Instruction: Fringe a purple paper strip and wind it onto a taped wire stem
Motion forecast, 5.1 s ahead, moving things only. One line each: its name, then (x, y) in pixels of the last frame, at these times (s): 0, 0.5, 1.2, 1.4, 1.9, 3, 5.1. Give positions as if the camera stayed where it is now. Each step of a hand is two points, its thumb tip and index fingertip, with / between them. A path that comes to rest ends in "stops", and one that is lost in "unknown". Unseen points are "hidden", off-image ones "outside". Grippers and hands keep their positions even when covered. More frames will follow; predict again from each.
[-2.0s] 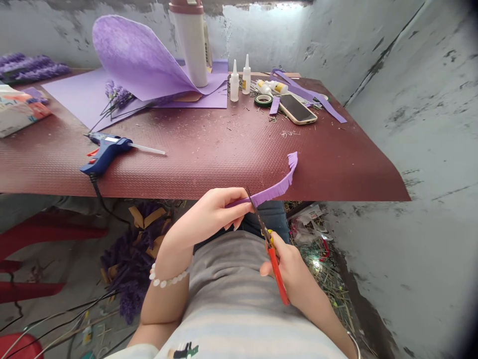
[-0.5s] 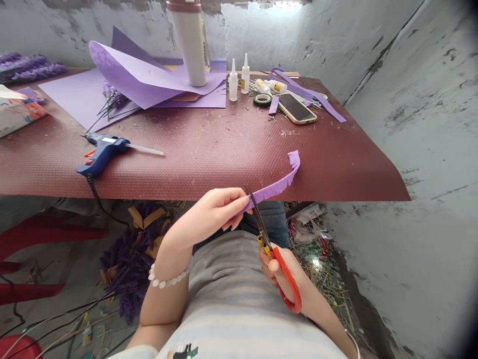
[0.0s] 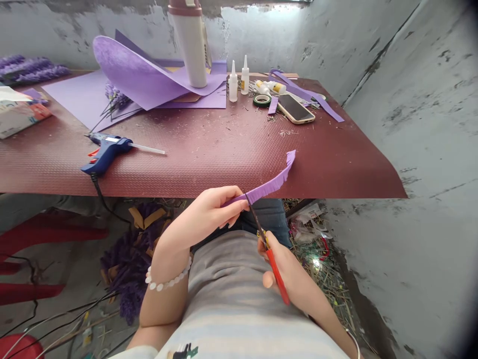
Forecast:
fringed purple paper strip: (271, 185) (271, 187) (277, 182) (278, 181) (276, 182) (274, 187) (280, 189)
left hand: (249, 202)/(242, 216) (251, 203)/(244, 217) (253, 193)/(245, 211) (254, 192)/(245, 211) (254, 195)/(242, 212) (253, 205)/(249, 216) (260, 200)/(255, 221)

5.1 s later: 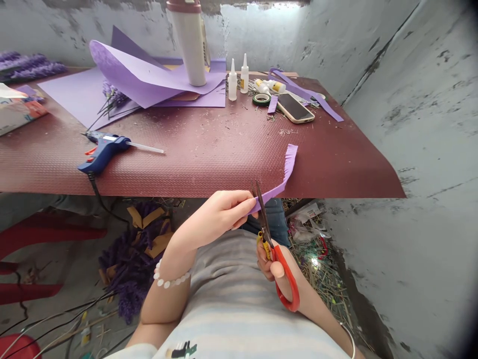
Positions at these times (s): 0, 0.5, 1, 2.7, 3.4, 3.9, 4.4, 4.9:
fringed purple paper strip: (279, 188) (278, 188) (268, 180) (271, 183) (268, 179) (269, 177) (270, 176) (271, 180)
left hand: (259, 200)/(254, 220) (259, 205)/(253, 220) (251, 199)/(244, 213) (253, 198)/(249, 218) (250, 199)/(241, 214) (251, 199)/(241, 212) (253, 194)/(245, 211) (254, 197)/(246, 216)

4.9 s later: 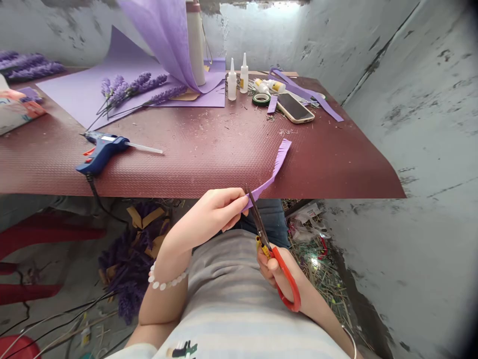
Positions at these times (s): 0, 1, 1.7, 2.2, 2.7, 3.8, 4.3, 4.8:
fringed purple paper strip: (270, 181) (279, 186) (280, 181) (268, 174) (268, 182) (274, 183) (275, 180) (270, 171)
left hand: (253, 197)/(245, 217) (260, 204)/(252, 223) (261, 197)/(254, 216) (249, 198)/(239, 210) (251, 207)/(241, 220) (254, 196)/(251, 217) (254, 193)/(250, 212) (251, 192)/(244, 208)

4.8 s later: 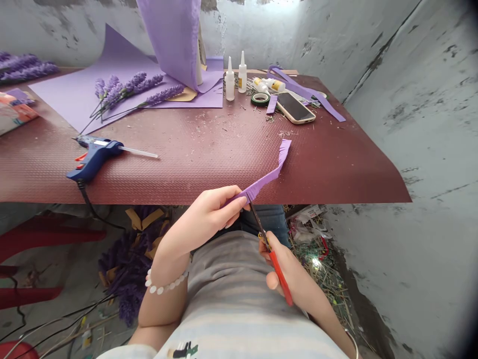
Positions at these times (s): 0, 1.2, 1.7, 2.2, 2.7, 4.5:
fringed purple paper strip: (269, 177) (273, 189) (276, 182) (271, 174) (271, 186) (273, 177)
left hand: (250, 199)/(243, 216) (250, 205)/(246, 228) (253, 200)/(249, 220) (251, 203)/(243, 216) (252, 215)/(250, 225) (253, 202)/(250, 216)
right hand: (255, 259)/(265, 255) (261, 264)/(266, 272) (268, 258)/(268, 266) (249, 262)/(261, 251) (264, 281)/(257, 267) (253, 251)/(263, 259)

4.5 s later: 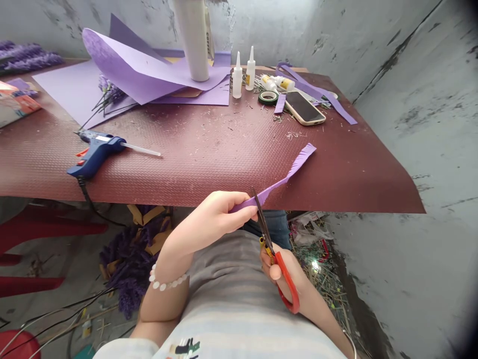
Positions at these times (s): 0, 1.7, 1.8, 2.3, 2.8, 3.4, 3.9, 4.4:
fringed purple paper strip: (281, 182) (283, 191) (284, 190) (287, 188) (283, 192) (284, 192) (287, 190) (283, 179)
red-handled scissors: (273, 251) (273, 261) (273, 258) (274, 255) (270, 262) (270, 263) (273, 260) hidden
left hand: (258, 208)/(254, 222) (257, 213)/(252, 232) (257, 211)/(251, 231) (257, 210)/(252, 227) (254, 218)/(250, 232) (257, 221)/(252, 236) (257, 212)/(254, 229) (254, 207)/(244, 225)
right hand: (256, 257)/(265, 265) (258, 271)/(265, 275) (260, 271)/(266, 274) (271, 269)/(266, 268) (249, 276)/(264, 268) (257, 275)/(267, 275) (261, 271)/(269, 275) unknown

